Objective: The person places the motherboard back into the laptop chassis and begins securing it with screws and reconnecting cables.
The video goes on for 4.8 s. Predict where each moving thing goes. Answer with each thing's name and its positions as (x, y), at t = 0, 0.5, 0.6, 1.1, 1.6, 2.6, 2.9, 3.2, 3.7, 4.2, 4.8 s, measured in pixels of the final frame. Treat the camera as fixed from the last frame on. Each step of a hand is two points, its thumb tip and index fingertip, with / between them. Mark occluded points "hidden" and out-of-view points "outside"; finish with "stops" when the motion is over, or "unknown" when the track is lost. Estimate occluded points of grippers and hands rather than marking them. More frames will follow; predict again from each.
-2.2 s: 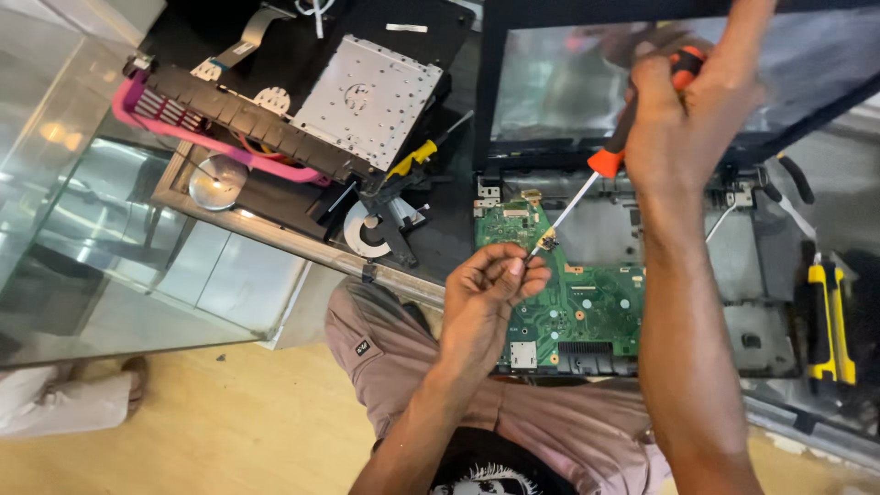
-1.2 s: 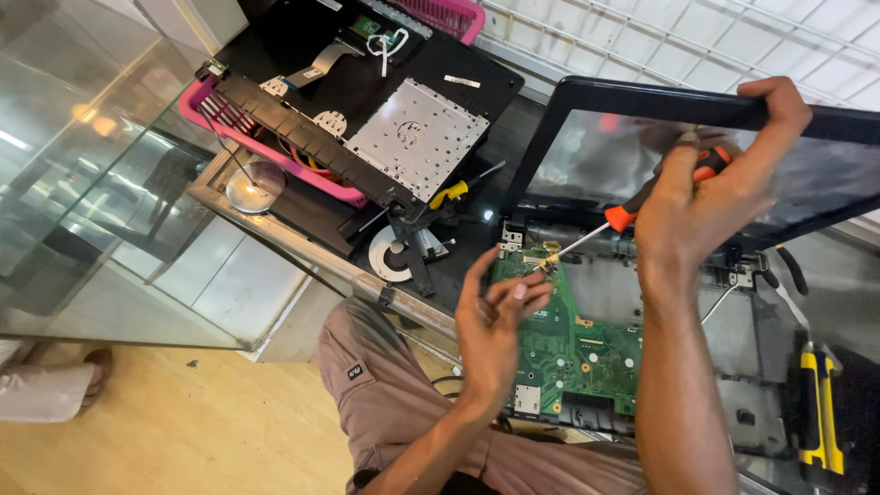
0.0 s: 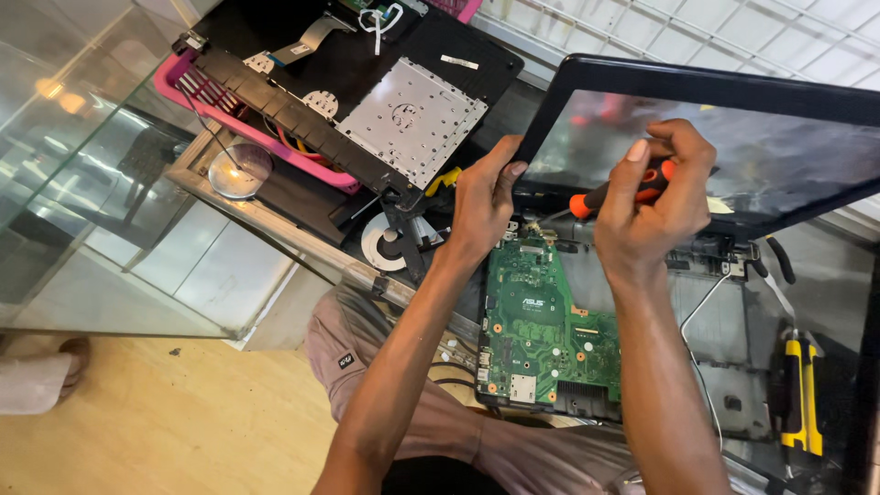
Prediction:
orange and black screwdriver: (591, 202) (586, 198) (583, 197) (552, 194) (547, 193) (559, 187) (560, 188) (557, 191) (555, 198) (556, 184) (550, 192)
left hand: (524, 157)/(543, 141) (523, 160)/(539, 141) (524, 162)/(538, 141) (522, 163)/(538, 148) (517, 167)/(534, 139) (548, 204)/(554, 208) (549, 204)/(556, 213) stops
right hand: (652, 141)/(656, 126) (643, 139)/(644, 129) (635, 136)/(634, 129) (532, 183)/(553, 143) (530, 159)/(572, 167) (600, 178)/(594, 170) (592, 172)/(587, 149) (573, 183)/(566, 143) (543, 161)/(593, 172) (548, 181)/(567, 196) (581, 195)/(553, 189)

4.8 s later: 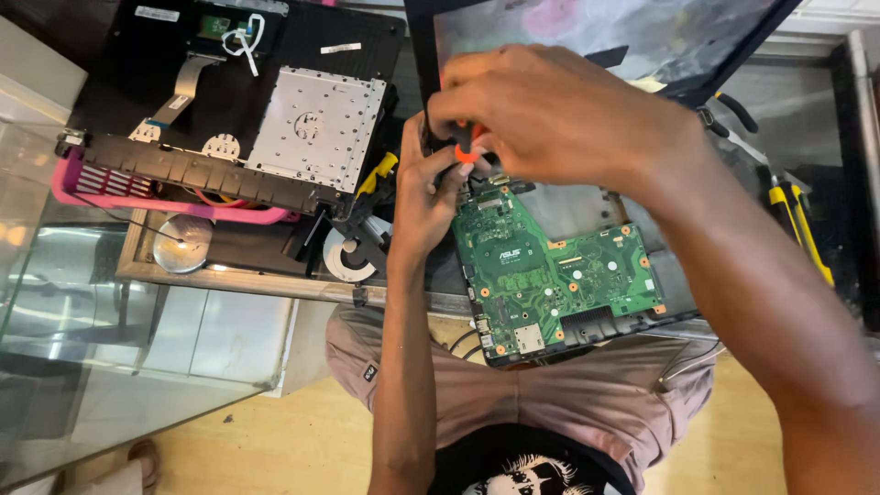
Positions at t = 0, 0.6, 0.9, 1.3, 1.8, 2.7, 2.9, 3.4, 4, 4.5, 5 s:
orange and black screwdriver: (466, 147) (469, 149) (470, 153) (474, 146) (466, 134) (475, 122) (479, 119) (479, 121) (466, 127) (582, 136) (579, 137)
left hand: (469, 157)/(487, 168) (460, 154)/(476, 160) (458, 150)/(470, 149) (475, 164)/(478, 150) (472, 155)/(484, 161) (460, 163)/(476, 159) (466, 150)/(481, 165) (463, 150)/(475, 170) (459, 153)/(463, 160) (488, 180)/(488, 159) (498, 174)/(489, 172)
right hand: (498, 138)/(467, 143) (438, 102)/(479, 103) (447, 129)/(471, 100) (434, 100)/(453, 24) (441, 80)/(532, 89) (443, 152)/(445, 99) (454, 147)/(452, 102) (455, 142)/(448, 128) (427, 60)/(435, 88) (636, 92)/(645, 81) (628, 99)/(636, 91)

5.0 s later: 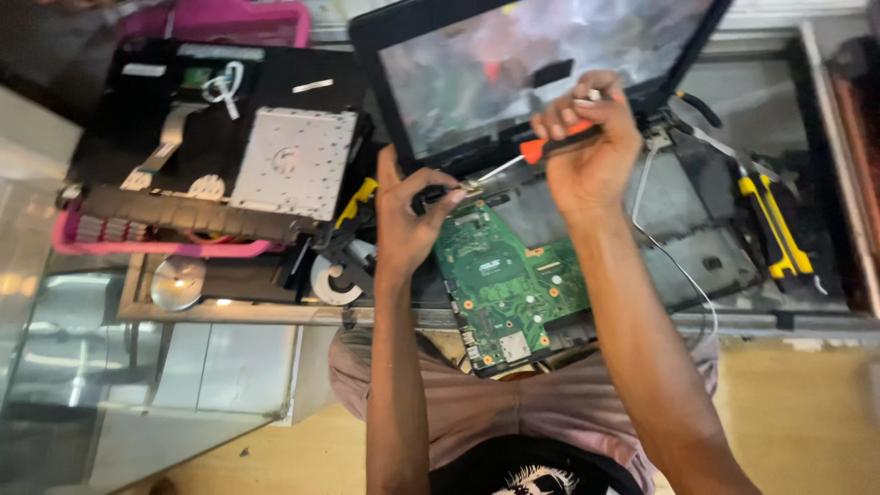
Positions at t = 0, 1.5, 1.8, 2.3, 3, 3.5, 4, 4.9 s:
orange and black screwdriver: (536, 148) (561, 145) (559, 145) (533, 157) (441, 170) (408, 172) (415, 168) (404, 174)
left hand: (465, 189)/(457, 188) (454, 181)/(455, 184) (451, 180)/(455, 188) (424, 172)/(447, 178) (427, 209)/(441, 185) (439, 191)/(447, 186) (434, 191)/(448, 201) (433, 194)/(450, 206)
right hand: (576, 109)/(584, 100) (615, 105)/(622, 101) (610, 105)/(622, 102) (572, 115)/(585, 101) (430, 130)/(437, 127) (372, 146)/(387, 138) (383, 120)/(421, 93) (369, 153)/(388, 90)

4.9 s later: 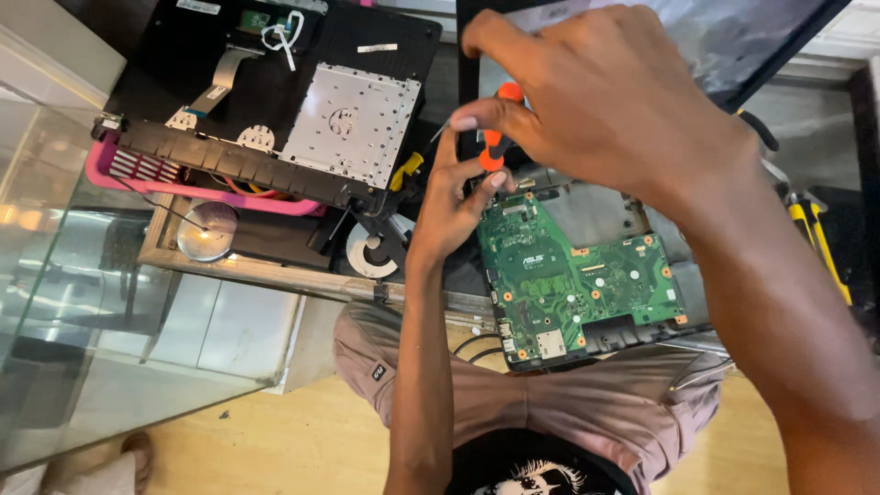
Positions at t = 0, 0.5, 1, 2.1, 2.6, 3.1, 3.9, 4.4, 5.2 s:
orange and black screwdriver: (494, 146) (496, 148) hidden (499, 172) (494, 174) (490, 155) (572, 147) (620, 142) (602, 156)
left hand: (503, 173)/(513, 189) (507, 180)/(510, 193) (491, 192)/(506, 181) (497, 194)/(508, 187) (491, 198)/(505, 186) (495, 187)/(503, 179) (506, 194)/(501, 191) (505, 179)/(507, 163) (515, 169)/(506, 168)
right hand: (462, 117)/(497, 53) (515, 138)/(490, 92) (460, 167)/(462, 135) (475, 156)/(490, 124) (476, 159)/(487, 127) (478, 179)/(475, 150) (501, 126)/(498, 91) (638, 89)/(661, 108) (628, 126)/(644, 136)

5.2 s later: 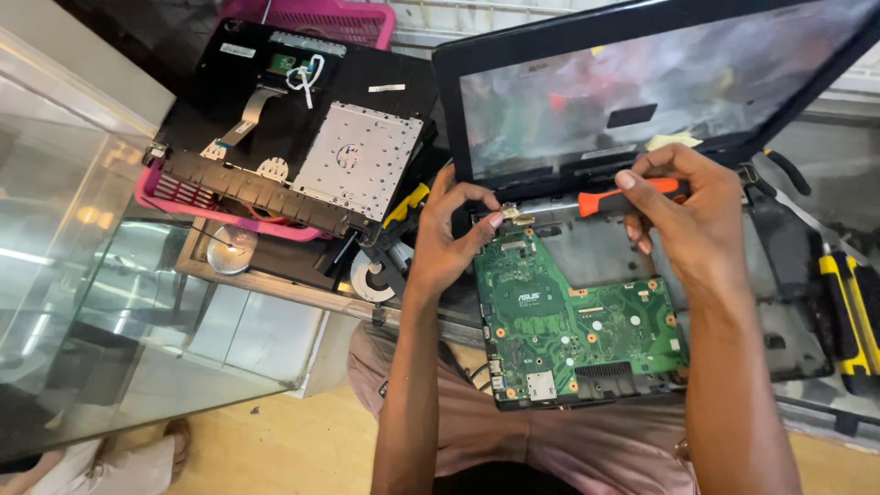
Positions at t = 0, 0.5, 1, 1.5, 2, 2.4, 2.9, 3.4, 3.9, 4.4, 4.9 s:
orange and black screwdriver: (593, 203) (580, 198) (582, 197) (576, 199) (570, 200) (567, 204) (581, 200) (591, 192) (597, 195) (597, 197) (563, 207)
left hand: (500, 214)/(495, 212) (498, 212)/(492, 199) (487, 208)/(496, 197) (496, 209)/(497, 199) (488, 201)/(499, 197) (478, 197)/(493, 201) (488, 205)/(493, 198) (468, 193)/(477, 193) (481, 201)/(479, 193) (491, 204)/(489, 199) (469, 209)/(485, 199)
right hand: (619, 175)/(636, 186) (602, 205)/(616, 184) (607, 215)/(621, 183) (607, 215)/(610, 193) (599, 212)/(607, 190) (595, 217)/(600, 193) (611, 208)/(619, 184) (621, 199)/(632, 174) (633, 196)/(645, 175) (625, 196)/(646, 177) (591, 184)/(628, 153)

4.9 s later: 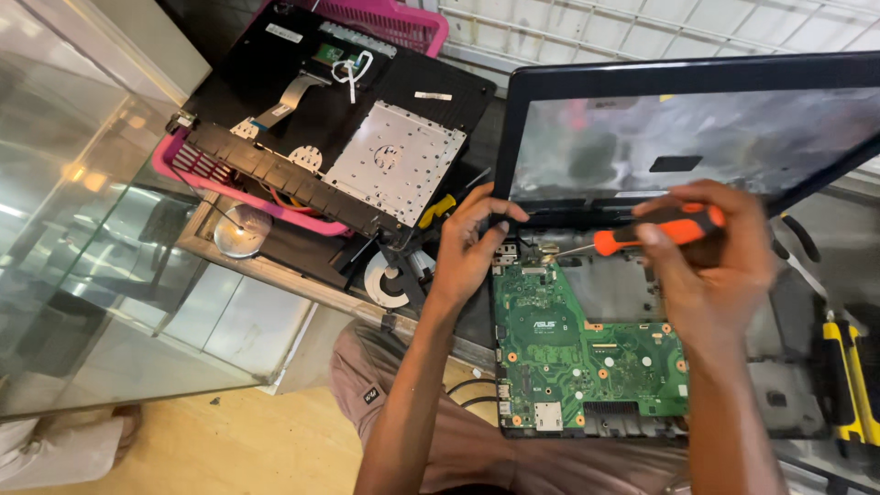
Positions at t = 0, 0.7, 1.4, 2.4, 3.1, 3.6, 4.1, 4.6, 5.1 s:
orange and black screwdriver: (610, 241) (567, 222) (560, 224) (528, 212) (546, 243) hidden hidden hidden (636, 264)
left hand: (503, 227)/(522, 220) (510, 230)/(525, 221) (509, 233)/(527, 221) (533, 242)/(541, 235) (537, 242)/(536, 246) (524, 243)/(521, 242) (506, 250)/(516, 215) (520, 248)/(517, 244) (513, 247)/(507, 222)
right hand: (643, 222)/(685, 198) (575, 207)/(602, 175) (567, 209)/(588, 178) (527, 183)/(579, 179) (505, 192)/(554, 108) (492, 218)/(522, 175) (520, 209)/(515, 216) (530, 183)/(543, 193) (657, 233)/(667, 262)

